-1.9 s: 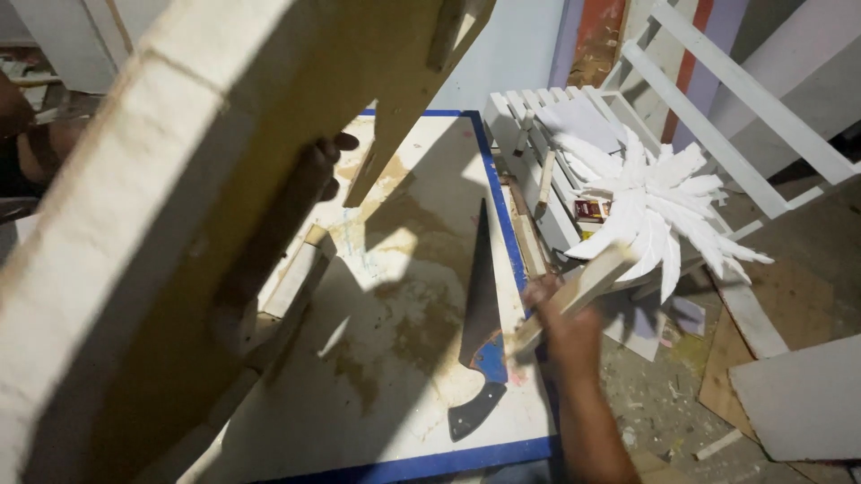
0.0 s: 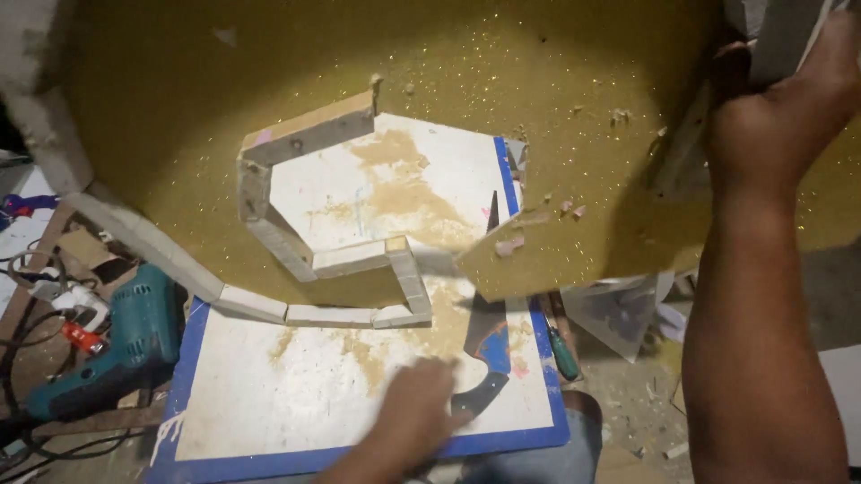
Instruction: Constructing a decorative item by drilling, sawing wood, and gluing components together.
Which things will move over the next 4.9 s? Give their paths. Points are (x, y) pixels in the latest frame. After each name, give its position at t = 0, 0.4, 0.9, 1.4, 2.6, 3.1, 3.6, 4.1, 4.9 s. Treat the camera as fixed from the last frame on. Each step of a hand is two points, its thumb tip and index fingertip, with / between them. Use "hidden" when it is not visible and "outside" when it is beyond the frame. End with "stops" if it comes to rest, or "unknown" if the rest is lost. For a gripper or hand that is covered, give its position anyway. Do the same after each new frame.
gold glitter cutout board with wooden edging: (538, 121) (560, 140) (559, 153) (572, 217) (486, 283) (482, 283) (485, 284) (490, 278) (490, 278)
hand saw with blue and black handle: (487, 323) (472, 335) (347, 430) (286, 272) (368, 294) (359, 291) (292, 264) (306, 277) (306, 276)
longer wooden stick: (780, 40) (782, 60) (742, 97) (686, 181) (573, 259) (566, 265) (569, 275) (523, 299) (499, 322)
left hand: (452, 408)/(445, 389) (440, 430)/(450, 407) (235, 478)/(255, 466) (271, 435)/(287, 380) (322, 431)/(320, 408) (335, 428)/(326, 395) (245, 390)/(239, 376) (273, 412)/(249, 357) (366, 367)/(354, 335)
right hand: (739, 51)/(785, 15) (734, 76)/(774, 71) (710, 135)/(729, 120) (667, 202)/(688, 190) (561, 275)/(572, 277) (553, 275)/(567, 279) (554, 285)/(570, 278) (516, 313)/(528, 286) (504, 360)/(516, 333)

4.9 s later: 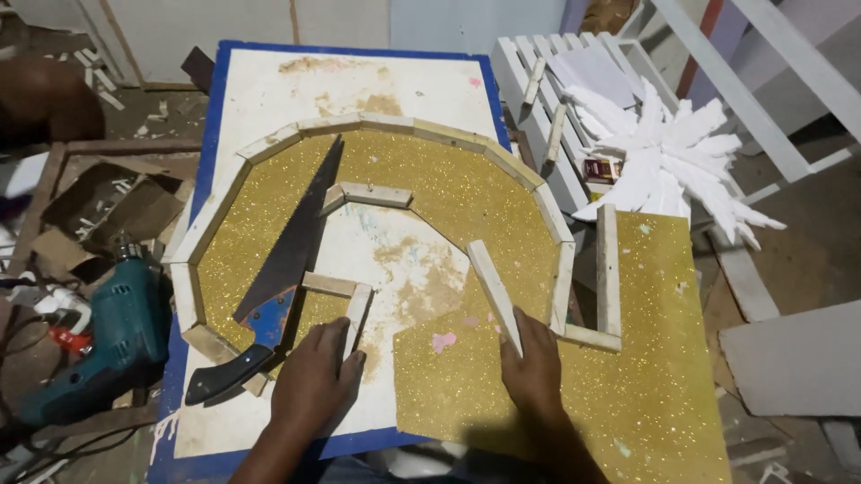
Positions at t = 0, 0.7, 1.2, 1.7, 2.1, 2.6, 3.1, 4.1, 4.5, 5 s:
longer wooden stick: (498, 298) (504, 285) (490, 289) (407, 366) (405, 364) (412, 378) (384, 406) (375, 392) (365, 362) (361, 403)
left hand: (359, 355)/(345, 322) (358, 356)/(345, 324) (357, 356)/(346, 323) (409, 382)/(419, 338) (406, 385)/(409, 336) (426, 398)/(421, 361) (401, 428)/(402, 392) (386, 419)/(378, 375) (379, 381)/(371, 353) (285, 347)/(327, 347)
right hand: (504, 338)/(517, 308) (503, 336)/(509, 298) (493, 330)/(489, 300) (474, 371)/(461, 345) (478, 342)/(464, 352) (483, 334)/(482, 359) (458, 377)/(452, 395) (442, 408)/(447, 424) (381, 459)/(383, 367) (409, 464)/(378, 424)

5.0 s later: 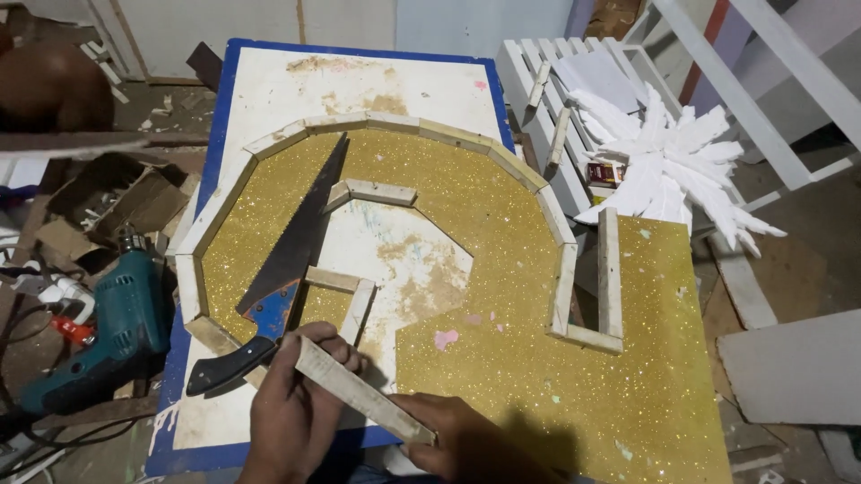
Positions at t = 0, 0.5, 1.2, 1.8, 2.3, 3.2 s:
longer wooden stick: (363, 393) (368, 399) (385, 393) (402, 362) (405, 371) (406, 337)
left hand: (289, 335)/(331, 336) (302, 345)/(327, 354) (317, 340)/(331, 339) (322, 307)/(334, 312) (351, 312)/(363, 309) (377, 344)/(351, 295)
right hand: (409, 452)/(379, 413) (421, 455)/(389, 428) (439, 444)/(402, 428) (452, 376)/(407, 419) (429, 421)/(408, 387) (584, 255)/(583, 253)

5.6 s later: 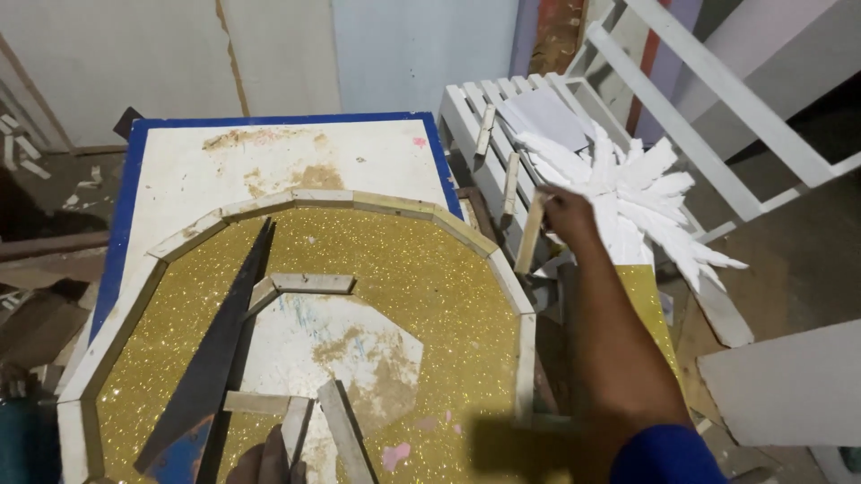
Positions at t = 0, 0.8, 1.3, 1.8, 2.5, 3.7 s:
shorter wooden stick: (530, 233) (452, 355) (441, 337) (432, 330) (389, 317) (398, 307)
left hand: (300, 454)/(278, 427) (300, 467)/(278, 426) (302, 467)/(280, 428) (301, 466)/(279, 425) (300, 462)/(277, 428) (360, 288)/(373, 270)
right hand: (548, 202)/(539, 188) (454, 321)/(437, 296) (468, 338)/(463, 317) (453, 359)/(461, 331) (412, 353)/(424, 312) (426, 345)/(442, 298)

